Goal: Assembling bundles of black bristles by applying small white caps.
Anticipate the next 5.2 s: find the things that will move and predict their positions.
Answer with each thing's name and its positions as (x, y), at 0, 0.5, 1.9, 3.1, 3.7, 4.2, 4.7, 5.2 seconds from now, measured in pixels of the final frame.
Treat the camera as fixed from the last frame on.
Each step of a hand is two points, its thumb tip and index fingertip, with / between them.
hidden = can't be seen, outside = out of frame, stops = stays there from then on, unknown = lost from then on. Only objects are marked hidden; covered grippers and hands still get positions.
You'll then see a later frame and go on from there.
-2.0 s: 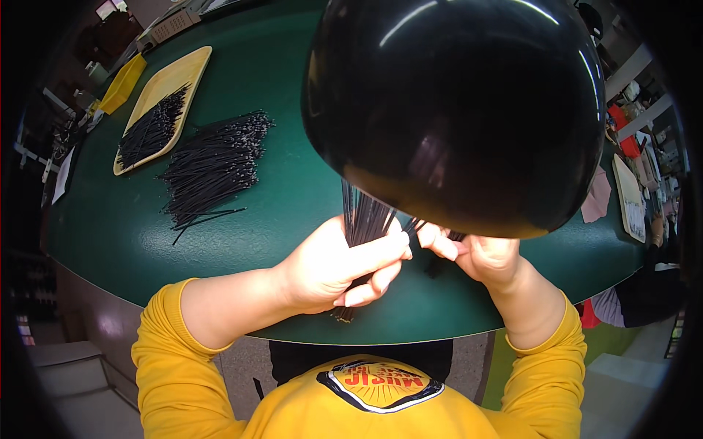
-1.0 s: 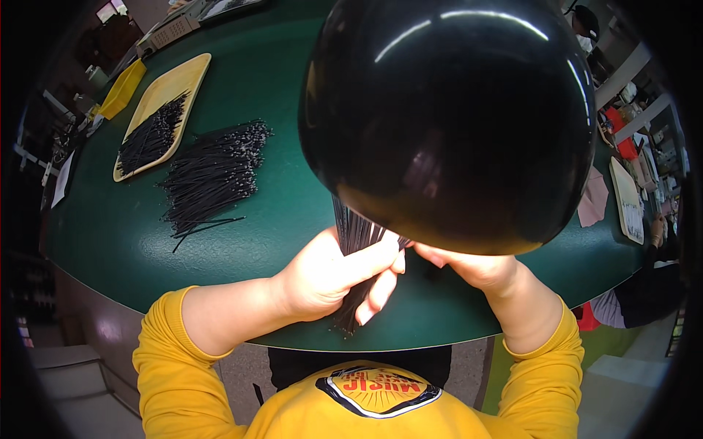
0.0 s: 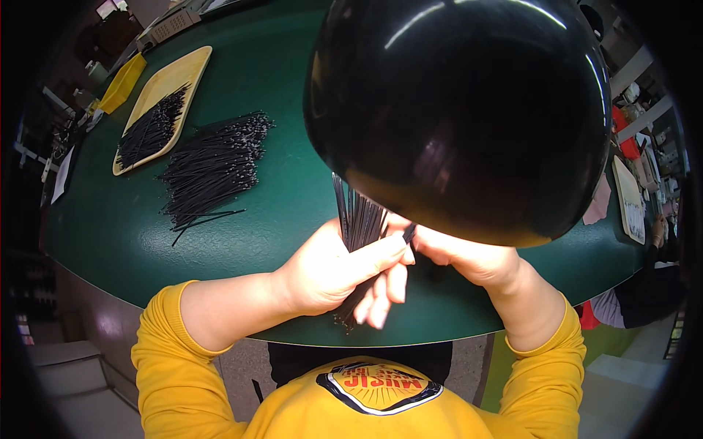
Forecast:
large bundle of black bristles: (360, 233) (371, 240) (350, 230) (350, 225) (349, 223) (349, 221) (343, 219) (342, 220)
metal nail clippers: hidden hidden hidden hidden hidden hidden (463, 193) (448, 209)
left hand: (401, 240)/(408, 260) (409, 247)/(413, 269) (396, 235)/(398, 253) (395, 222)/(395, 238) unknown
right hand: (446, 206)/(419, 225) (414, 238)/(412, 223) (464, 205)/(444, 199) (492, 135)/(505, 120) (462, 172)/(463, 165) (468, 177)/(479, 164) (481, 192)/(471, 172) (449, 267)/(476, 168)

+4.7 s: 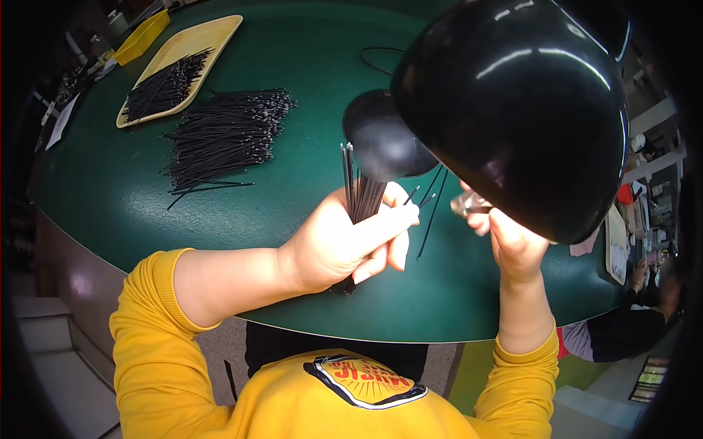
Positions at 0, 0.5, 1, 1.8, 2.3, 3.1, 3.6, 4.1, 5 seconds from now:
large bundle of black bristles: (361, 209) (361, 209) (360, 209) (365, 211) (366, 213) (367, 213) (377, 218) (355, 216) (353, 222)
metal nail clippers: (472, 204) (462, 216) (464, 218) (464, 213) (465, 216) (468, 217) hidden hidden (497, 222)
right hand: (489, 206)/(483, 187) (453, 269)/(494, 183) (469, 263)/(515, 181) (481, 264)/(521, 179) (487, 263)/(519, 181) (463, 216)/(480, 199) (433, 231)/(426, 213) (537, 161)/(516, 142) (520, 159)/(528, 148)

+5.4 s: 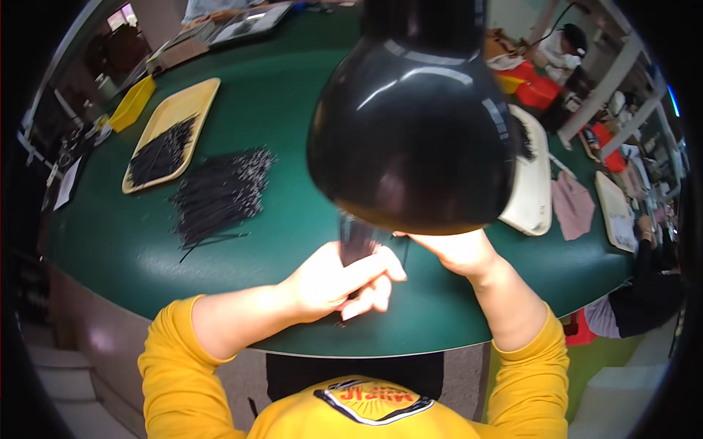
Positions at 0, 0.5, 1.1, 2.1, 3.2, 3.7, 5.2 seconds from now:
left hand: (384, 256)/(396, 276) (381, 258)/(378, 280) (379, 262)/(379, 285) (375, 264)/(381, 281) (380, 264)/(388, 282) (380, 262)/(389, 281) (376, 261)/(387, 276)
right hand: (406, 230)/(398, 194) (415, 246)/(403, 231) (421, 239)/(417, 210) (401, 254)/(396, 222) stops

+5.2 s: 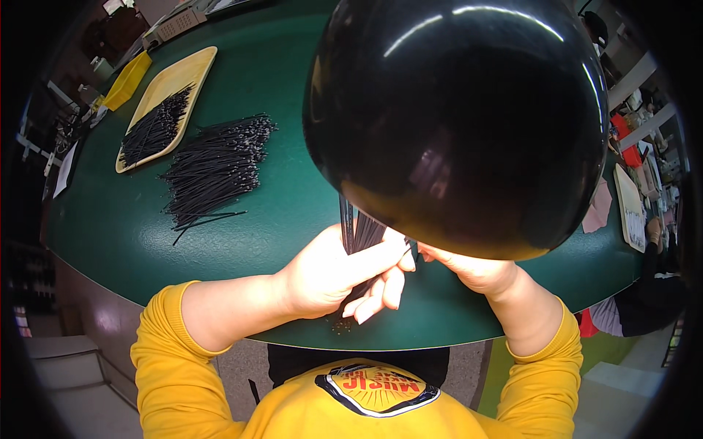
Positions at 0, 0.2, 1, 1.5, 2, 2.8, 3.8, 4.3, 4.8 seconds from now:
large bundle of black bristles: (360, 240) (359, 241) (357, 236) (355, 238) (358, 241) (356, 243) (354, 246) (365, 236) (363, 223)
left hand: (395, 248)/(406, 266) (396, 250)/(404, 266) (396, 242)/(404, 260) (393, 237)/(403, 259) (395, 241)/(404, 265) (395, 243)/(403, 264) (387, 257)/(384, 258) (411, 253)/(398, 267) (403, 235)/(395, 242)
right hand: (425, 247)/(418, 207) (425, 244)/(418, 209) (444, 238)/(437, 218) (426, 244)/(419, 217) (424, 244)/(415, 220) (440, 223)/(446, 202) (399, 242)/(392, 237) (417, 242)/(411, 223) (422, 225)/(426, 221)

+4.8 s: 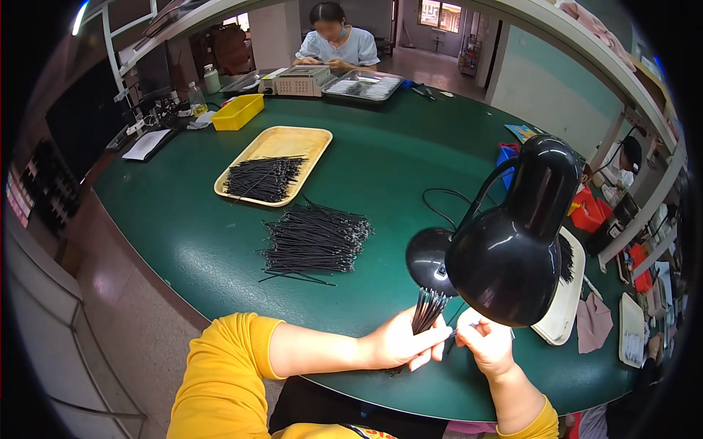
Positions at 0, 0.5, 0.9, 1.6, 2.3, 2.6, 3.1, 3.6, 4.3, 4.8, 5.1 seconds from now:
large bundle of black bristles: (424, 318) (418, 317) (421, 328) (422, 325) (422, 326) (419, 335) (417, 335) (415, 320) (426, 331) (422, 328) (420, 325)
a few black bristles: (453, 338) (451, 331) (455, 326) (472, 339) hidden hidden hidden hidden hidden hidden hidden
left hand: (448, 331)/(440, 335) (445, 328)/(437, 334) (444, 333)/(437, 341) (443, 326)/(440, 338) (443, 333)/(442, 347) (439, 336)/(445, 354) (438, 338)/(444, 356) (434, 325)/(438, 333) (451, 337)/(458, 346) (449, 337)/(445, 345) (446, 331)/(433, 354)
right hand: (459, 329)/(462, 327) (457, 324)/(455, 313) (459, 331)/(458, 326) (533, 289)/(520, 293) (469, 331)/(466, 314) (459, 334)/(452, 328) (458, 328)/(455, 325) (501, 293)/(504, 287) (486, 314)/(468, 321) (474, 326)/(472, 316) (473, 323)/(473, 313)

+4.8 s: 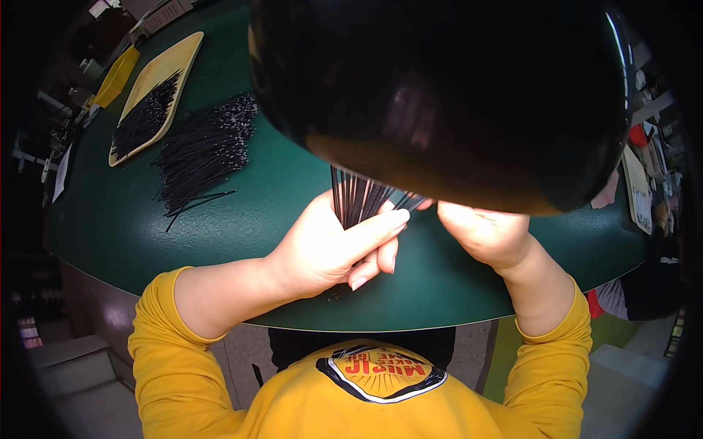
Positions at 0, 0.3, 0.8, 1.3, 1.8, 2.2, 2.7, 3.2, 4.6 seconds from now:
left hand: (403, 214)/(402, 230) (395, 207)/(386, 249) (393, 217)/(410, 230) (399, 211)/(403, 223) (389, 210)/(403, 231) (401, 219)/(409, 239) (387, 220)/(398, 240) (386, 219)/(401, 238) (400, 214)/(393, 226)
right hand: (439, 189)/(431, 173) (436, 184)/(431, 167) (445, 173)/(416, 189) (419, 198)/(415, 192) (457, 162)/(423, 175) (423, 206)/(411, 197) (454, 165)/(429, 174) (442, 189)/(415, 195) (444, 194)/(439, 173)

